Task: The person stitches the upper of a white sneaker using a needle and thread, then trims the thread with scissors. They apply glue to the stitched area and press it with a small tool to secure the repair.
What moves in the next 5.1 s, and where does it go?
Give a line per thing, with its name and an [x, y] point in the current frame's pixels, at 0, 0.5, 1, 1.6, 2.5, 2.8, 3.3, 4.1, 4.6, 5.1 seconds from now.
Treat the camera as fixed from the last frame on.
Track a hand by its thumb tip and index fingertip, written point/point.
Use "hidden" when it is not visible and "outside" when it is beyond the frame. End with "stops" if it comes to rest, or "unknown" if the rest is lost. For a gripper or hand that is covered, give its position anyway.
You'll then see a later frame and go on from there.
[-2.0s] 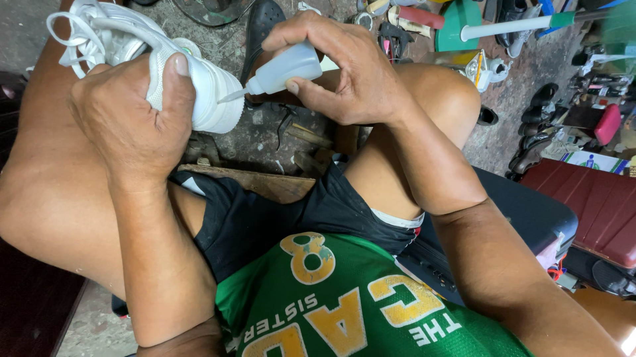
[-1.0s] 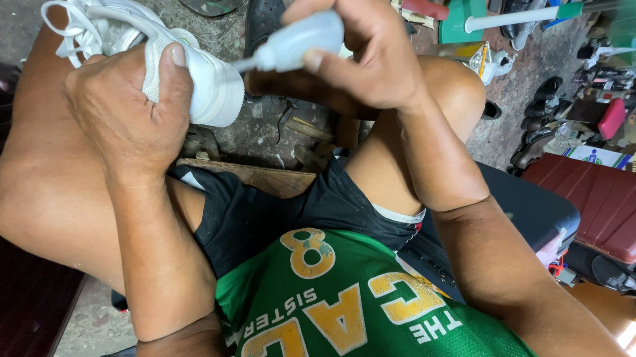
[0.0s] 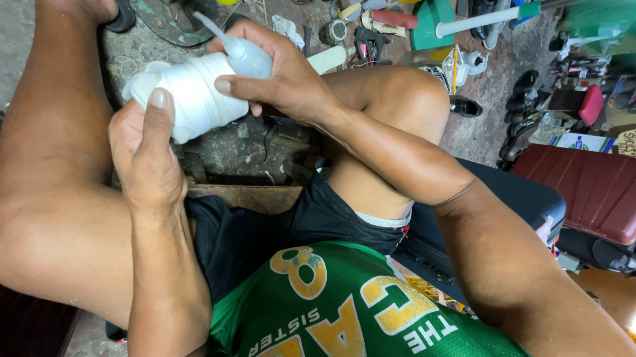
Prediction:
white sneaker: [189, 94] [192, 88] [192, 65] [162, 40] [200, 68] [200, 68] [195, 62] [45, 38] outside outside
translucent glue bottle: [246, 57] [250, 55] outside [348, 71] hidden hidden hidden hidden [300, 16] [300, 16]
red lighter: hidden hidden hidden hidden [291, 65] [291, 65] [296, 77] outside [211, 13] [200, 36]
left hand: [156, 92]/[186, 82] [153, 88]/[183, 70] [238, 101]/[242, 112] [230, 99]/[221, 94] [208, 95]/[209, 84] [219, 101]/[216, 90] [228, 93]/[221, 96] [45, 31]/[49, 9] [131, 83]/[50, 46] [167, 91]/[114, 60]
right hand: [221, 86]/[213, 53] [223, 87]/[217, 52] outside [348, 66]/[343, 65] [295, 20]/[304, 26] [292, 44]/[298, 46] [294, 84]/[301, 75] outside [198, 41]/[182, 22] [180, 54]/[195, 81]

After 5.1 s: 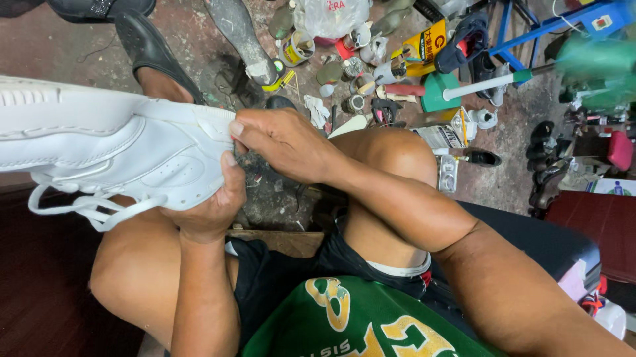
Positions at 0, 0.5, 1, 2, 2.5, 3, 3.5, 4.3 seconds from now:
white sneaker: [119, 147] [122, 150] [125, 144] [127, 137] [132, 139] [139, 136] [144, 135] [150, 134]
red lighter: [249, 116] [243, 129] [260, 117] [236, 127] [257, 126] [241, 134] [243, 136] [249, 135]
left hand: [224, 155]/[191, 137] [222, 155]/[181, 140] [216, 151]/[181, 136] [220, 149]/[194, 138] [231, 154]/[208, 144] [232, 152]/[217, 143] stops
right hand: [235, 129]/[244, 146] [248, 128]/[239, 133] [249, 145]/[231, 109] [243, 133]/[233, 125] [233, 125]/[256, 143] [245, 122]/[257, 142] stops

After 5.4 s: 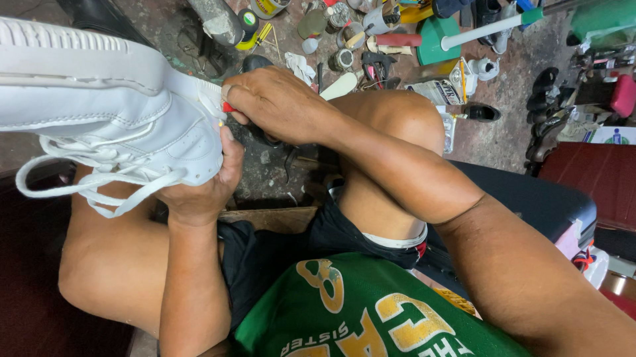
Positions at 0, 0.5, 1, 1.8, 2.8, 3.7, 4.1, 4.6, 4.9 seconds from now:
white sneaker: [114, 102] [114, 100] [114, 99] [115, 98] [121, 96] [119, 113] [88, 215] [100, 210] [96, 206]
red lighter: [228, 107] [230, 107] [231, 108] [252, 97] [237, 107] [255, 117] [235, 159] [244, 142] [239, 146]
left hand: [221, 129]/[205, 116] [224, 129]/[204, 115] [222, 128]/[200, 116] [222, 125]/[201, 114] [224, 131]/[207, 119] [198, 151]/[176, 138] [220, 177]/[196, 169] [222, 175]/[208, 163] [225, 175]/[214, 161]
right hand: [232, 93]/[249, 116] [234, 92]/[252, 119] [222, 88]/[245, 113] [229, 93]/[251, 109] [234, 86]/[255, 120] [252, 128]/[249, 128] [239, 143]/[249, 161] [245, 129]/[261, 151] [236, 123]/[257, 153]

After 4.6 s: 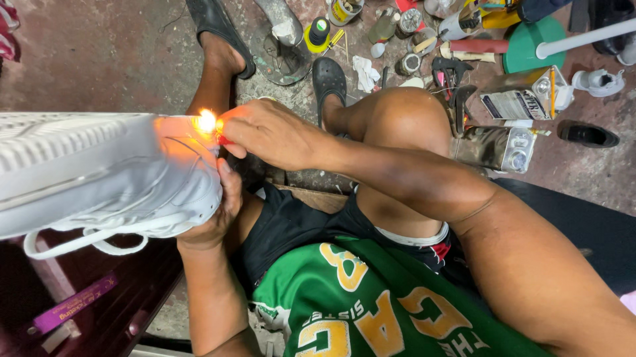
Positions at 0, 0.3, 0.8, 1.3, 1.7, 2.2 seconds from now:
white sneaker: [111, 174] [110, 169] [118, 161] [124, 153] [152, 126] [188, 153]
red lighter: [225, 140] [223, 142] [227, 136] [232, 131] [255, 101] [243, 140]
left hand: [216, 162]/[202, 151] [220, 163]/[210, 150] [221, 164]/[209, 151] [222, 166]/[200, 150] [181, 180]/[178, 144] [171, 181]/[181, 168]
right hand: [222, 130]/[244, 149] [219, 123]/[244, 150] [224, 120]/[249, 147] [222, 111]/[245, 136] [247, 122]/[237, 115] [235, 154]/[238, 148]

